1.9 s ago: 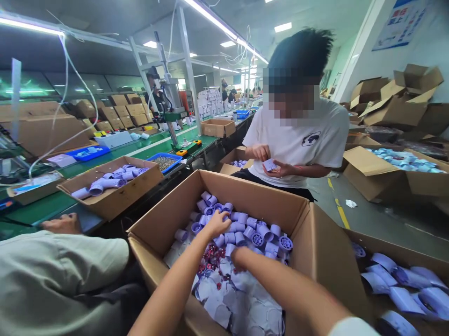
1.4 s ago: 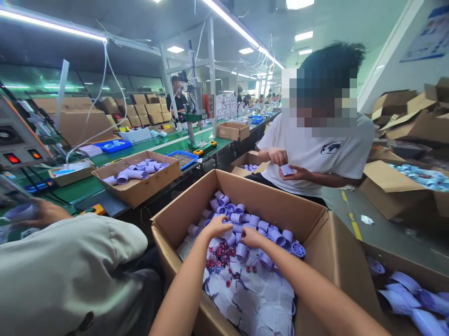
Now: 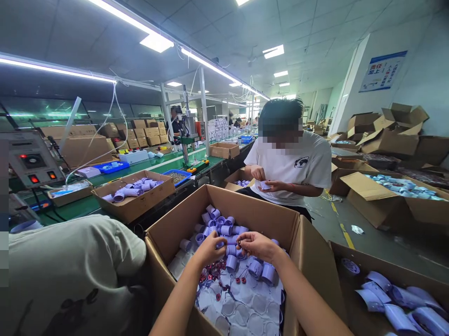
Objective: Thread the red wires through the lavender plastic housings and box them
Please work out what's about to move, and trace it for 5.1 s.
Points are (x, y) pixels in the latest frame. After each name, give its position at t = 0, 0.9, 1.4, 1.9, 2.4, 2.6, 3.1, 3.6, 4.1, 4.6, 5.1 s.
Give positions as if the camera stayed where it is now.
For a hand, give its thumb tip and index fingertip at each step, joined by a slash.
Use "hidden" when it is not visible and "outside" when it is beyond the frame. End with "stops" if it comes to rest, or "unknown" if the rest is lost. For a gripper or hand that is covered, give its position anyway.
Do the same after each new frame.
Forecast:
lavender plastic housing: (220, 244) (222, 237) (220, 235) (226, 237) (227, 240) (227, 241) (228, 241) (227, 240) (341, 261) hidden hidden
small part with red wires: (239, 244) (233, 240) (233, 239) (228, 235) (229, 238) (228, 239) (228, 241) (227, 240) (340, 263) hidden hidden
left hand: (225, 247)/(229, 244) (224, 247)/(226, 229) (223, 243)/(224, 227) (228, 246)/(231, 231) (228, 247)/(232, 233) (228, 248)/(232, 234) (231, 250)/(234, 235) (227, 248)/(232, 234) (242, 252)/(234, 248) (238, 233)/(237, 236) (217, 216)/(214, 216)
right hand: (234, 242)/(236, 243) (235, 241)/(233, 238) (233, 238)/(231, 237) (225, 239)/(224, 237) (228, 239)/(231, 230) (226, 240)/(229, 229) (221, 233)/(222, 231) (221, 226)/(221, 230) (335, 257)/(340, 252) (229, 232)/(232, 234) (225, 250)/(227, 248)

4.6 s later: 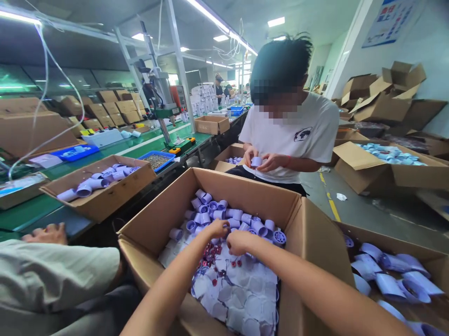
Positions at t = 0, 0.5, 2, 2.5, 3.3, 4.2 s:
lavender plastic housing: hidden (198, 213) (197, 222) (203, 225) (209, 229) (213, 236)
small part with red wires: hidden hidden (226, 223) (218, 235) (219, 229) (213, 236)
left hand: (230, 220)/(229, 223) (204, 209)/(201, 207) (211, 227)/(199, 213) (214, 234)/(207, 216) (212, 241)/(210, 223) (207, 238)/(216, 223)
right hand: (220, 224)/(223, 224) (217, 239)/(219, 236) (230, 224)/(226, 217) (222, 233)/(218, 228) (214, 235)/(213, 228) (216, 236)/(209, 239)

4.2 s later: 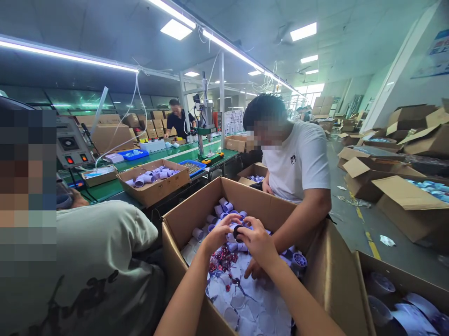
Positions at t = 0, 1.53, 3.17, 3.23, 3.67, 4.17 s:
lavender plastic housing: hidden hidden (225, 227) (228, 223) (232, 217) (229, 227)
small part with red wires: hidden hidden hidden hidden (232, 262) (244, 227)
left hand: (235, 230)/(242, 221) (234, 217)/(236, 233) (232, 229)/(230, 227) (233, 227)/(232, 224) (234, 224)/(235, 213) (240, 229)/(236, 231)
right hand: (240, 234)/(234, 234) (239, 241)/(227, 241) unknown

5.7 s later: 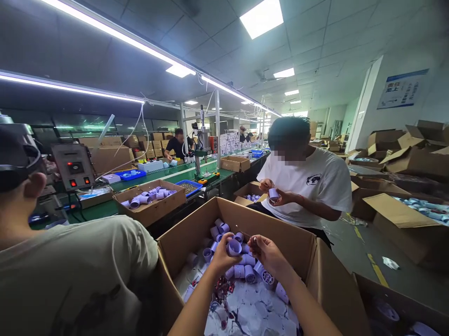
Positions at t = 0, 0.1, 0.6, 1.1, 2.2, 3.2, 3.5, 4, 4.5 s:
lavender plastic housing: hidden (232, 244) (230, 246) (232, 247) (234, 250) (236, 251) (237, 252) (235, 248) (235, 248)
small part with red wires: (254, 244) (257, 243) (248, 248) (244, 247) (237, 249) (237, 251) (237, 252) (235, 249) (235, 248)
right hand: (255, 235)/(250, 243) (260, 237)/(252, 245) (251, 241)/(249, 253) (244, 241)/(244, 251) (235, 247)/(234, 254) (239, 250)/(237, 255) (237, 251)/(237, 255) (236, 249)/(234, 252) (235, 249)/(236, 251)

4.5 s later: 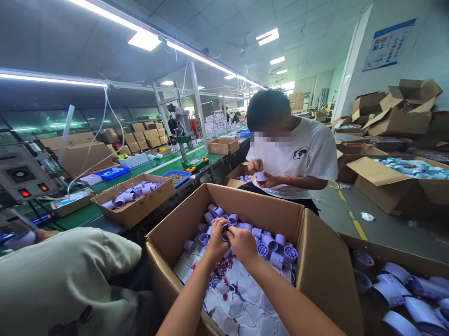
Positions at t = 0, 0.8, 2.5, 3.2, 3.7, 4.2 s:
lavender plastic housing: hidden hidden hidden (216, 243) (224, 227) (226, 241)
left hand: (227, 239)/(231, 225) (230, 245)/(233, 230) (252, 259)/(253, 251) (216, 245)/(215, 240) (229, 233)/(226, 226) (234, 238)/(233, 242)

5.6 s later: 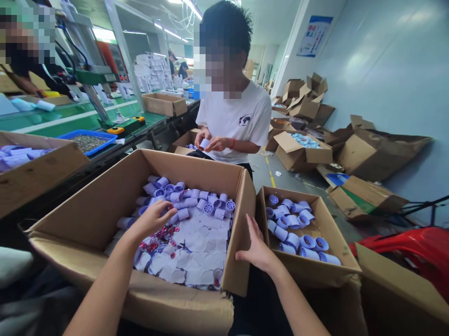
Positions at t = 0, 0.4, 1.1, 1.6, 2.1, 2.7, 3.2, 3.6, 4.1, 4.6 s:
lavender plastic housing: hidden hidden (186, 260) (185, 247) (178, 250) (178, 261) (178, 260) (176, 259) (188, 263) (187, 265)
small part with red wires: hidden hidden (198, 250) (231, 234) (225, 266) (208, 276) (202, 267) (201, 271) (194, 260) (188, 261)
left hand: (179, 208)/(174, 212) (185, 211)/(179, 214) (189, 245)/(209, 253) (195, 258)/(183, 229) (188, 254)/(176, 241) (183, 262)/(175, 244) (186, 257)/(174, 243) (188, 255)/(174, 242) (189, 259)/(188, 250) (183, 262)/(186, 250)
right hand: (234, 256)/(244, 214) (236, 249)/(244, 216) (193, 259)/(191, 255) (232, 232)/(229, 225) (225, 265)/(221, 258) (209, 277)/(207, 271) (203, 268)/(204, 263) (199, 275)/(199, 269) (193, 267)/(191, 261) (190, 261)/(185, 259)

